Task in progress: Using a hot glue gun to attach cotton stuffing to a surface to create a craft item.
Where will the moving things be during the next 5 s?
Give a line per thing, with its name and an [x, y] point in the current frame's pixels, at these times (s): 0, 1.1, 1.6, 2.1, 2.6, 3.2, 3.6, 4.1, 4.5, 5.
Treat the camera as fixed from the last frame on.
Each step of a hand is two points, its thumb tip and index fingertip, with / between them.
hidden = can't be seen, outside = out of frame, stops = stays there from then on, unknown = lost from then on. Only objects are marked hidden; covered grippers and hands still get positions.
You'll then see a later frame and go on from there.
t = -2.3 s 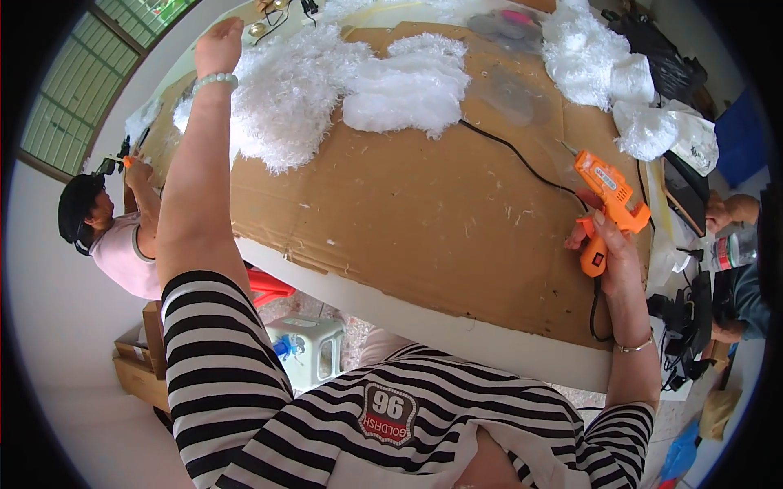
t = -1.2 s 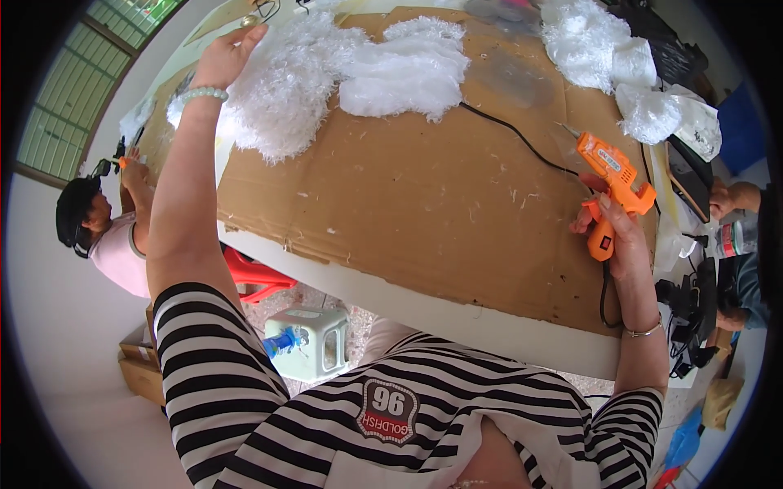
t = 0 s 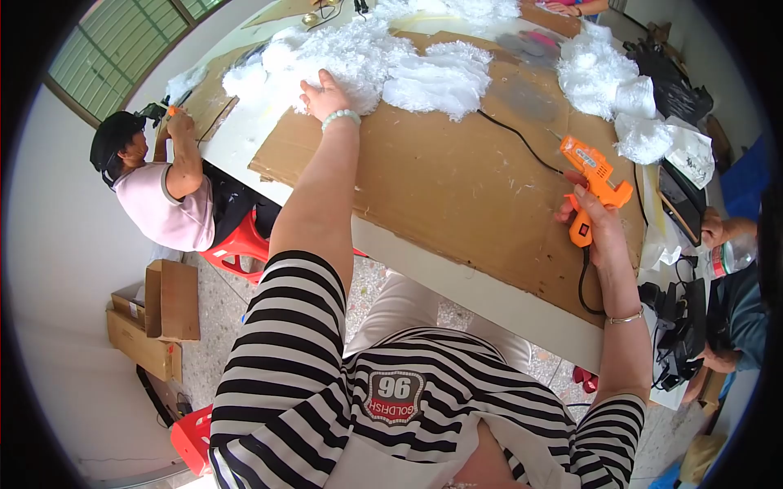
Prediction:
orange hot glue gun: [595, 176] [587, 174] [587, 173] [595, 169] [599, 176] [598, 174] [601, 179] [572, 186] [584, 173] [650, 176]
white fluffy fabric cutout: hidden [426, 77] [411, 57] [422, 110] [453, 180] [458, 184] [472, 190] stops
left hand: [322, 69]/[300, 82] [434, 71]/[433, 64] [432, 12]/[426, 20] [479, 71]/[467, 71] [448, 175]/[444, 157] [491, 204]/[493, 196] [458, 190]/[459, 174] [441, 237]/[470, 207] [415, 185]/[425, 181] [506, 94]/[509, 91]
right hand: [580, 185]/[570, 174] [570, 183]/[559, 174] [571, 181]/[560, 172] [577, 174]/[564, 169] [578, 171]/[564, 166] [579, 174]/[564, 166] [581, 170]/[571, 166] [555, 198]/[537, 184] [565, 184]/[548, 170] [635, 171]/[625, 156]

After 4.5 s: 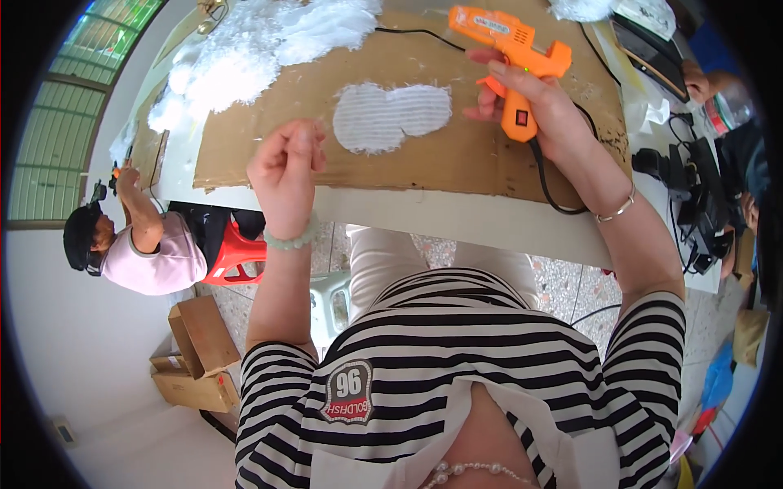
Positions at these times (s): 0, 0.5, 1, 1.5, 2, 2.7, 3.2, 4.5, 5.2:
orange hot glue gun: [514, 45] [602, 31] [584, 31] [579, 32] [576, 30] [583, 29] [584, 39] [580, 47] [580, 48]
left hand: [322, 136]/[330, 127] outside [451, 14]/outside [462, 40]/[447, 23] outside [333, 108]/[326, 40] [390, 99]/[373, 72] [327, 67]/[337, 51] [368, 140]/[385, 122]
right hand: [492, 64]/[471, 58] [581, 28]/[564, 18] [563, 29]/[551, 21] [556, 30]/[548, 25] [552, 30]/[545, 24] [563, 32]/[550, 22] [562, 31]/[554, 25] [558, 34]/[548, 29] [556, 32]/[546, 29]

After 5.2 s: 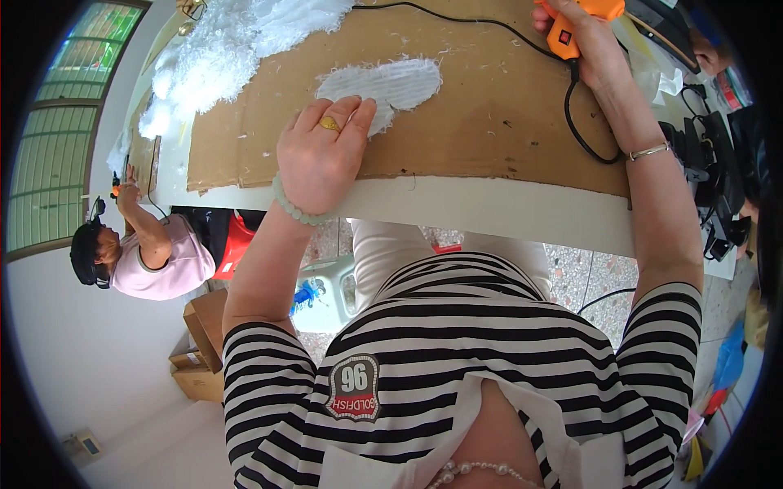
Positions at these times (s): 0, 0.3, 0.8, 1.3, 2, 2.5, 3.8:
orange hot glue gun: [580, 10] [580, 10] [592, 0] outside hidden hidden [401, 42]
left hand: [353, 123]/[368, 102] [354, 119]/[370, 98] [366, 129]/[377, 110] [366, 132]/[376, 109] [380, 129]/[377, 112] [388, 134]/[379, 114] [398, 137]/[383, 128]

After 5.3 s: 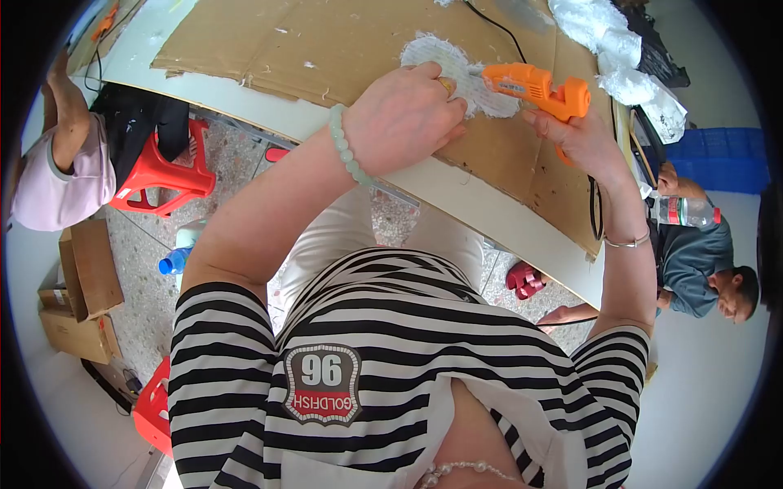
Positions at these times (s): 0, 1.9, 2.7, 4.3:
orange hot glue gun: [543, 92] [568, 106] [559, 99] [533, 79]
right hand: [533, 116]/[535, 103] [560, 131]/[560, 112] [554, 126]/[554, 102] [524, 105]/[525, 86]

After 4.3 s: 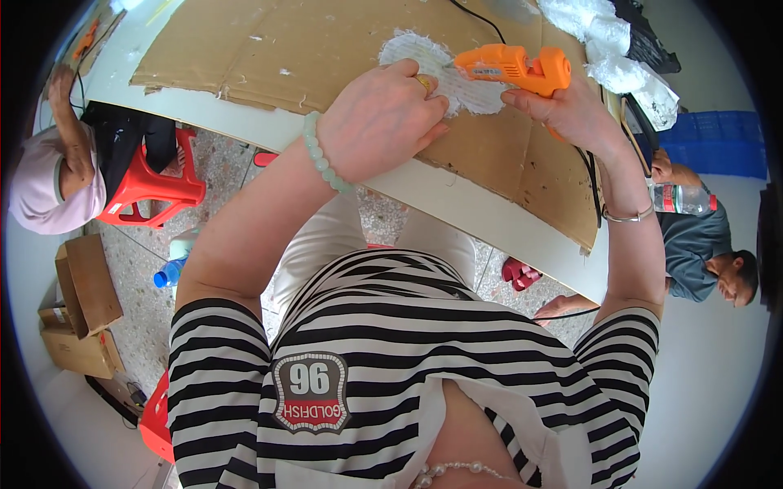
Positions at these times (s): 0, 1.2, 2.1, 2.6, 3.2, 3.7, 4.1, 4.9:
orange hot glue gun: [519, 71] [566, 96] [547, 80] [542, 76] [537, 76] [541, 77] [544, 77] [561, 87]
white fluffy fabric cutout: [440, 75] [440, 75] [435, 78] [422, 79] [430, 82] [427, 82] [434, 82] [448, 84]
left hand: [436, 127]/[427, 113] [432, 124]/[422, 112] [405, 41]/[404, 33] [409, 36]/[403, 35] [402, 49]/[410, 40] [423, 93]/[448, 71] [435, 59]/[447, 32] [474, 78]/[488, 54]
right hand: [511, 98]/[511, 78] [559, 119]/[557, 107] [526, 79]/[509, 73] [516, 82]/[506, 80] [508, 84]/[498, 80] unknown

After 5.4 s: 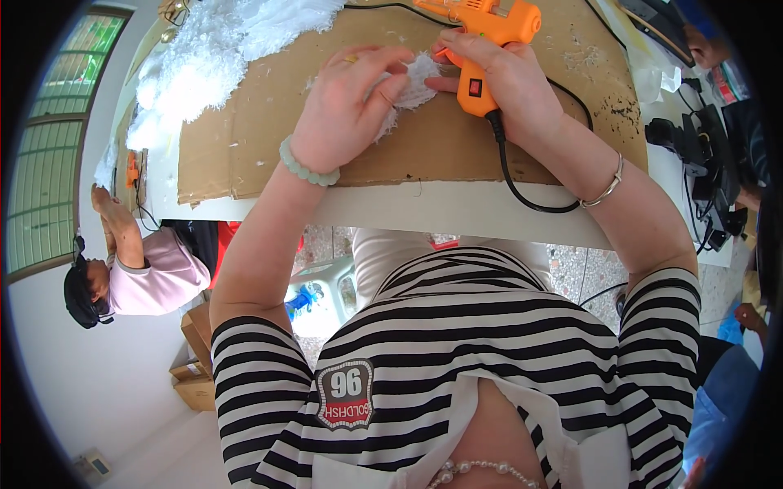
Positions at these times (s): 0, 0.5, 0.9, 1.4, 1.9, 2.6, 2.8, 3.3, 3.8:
orange hot glue gun: [482, 21] [480, 20] [479, 19] [479, 20] [476, 22] [472, 21] [469, 17] [403, 58] [388, 61]
white fluffy fabric cutout: [389, 93] [383, 98] [380, 96] [381, 99] [374, 101] stops
left hand: [405, 82]/[407, 57] [373, 67]/[369, 39] [409, 105]/[410, 71] [384, 101]/[385, 78] [307, 94]/[333, 61] [252, 84]/[244, 61] [282, 132]/[278, 122] [382, 176]/[370, 157] [398, 183]/[382, 155]
right hand: [451, 32]/[441, 33] [451, 31]/[442, 36] [450, 35]/[441, 38] [457, 35]/[443, 40] [453, 41]/[444, 44] [448, 43]/[442, 46] [450, 44]/[444, 46] [403, 97]/[400, 95] [391, 101]/[393, 94]

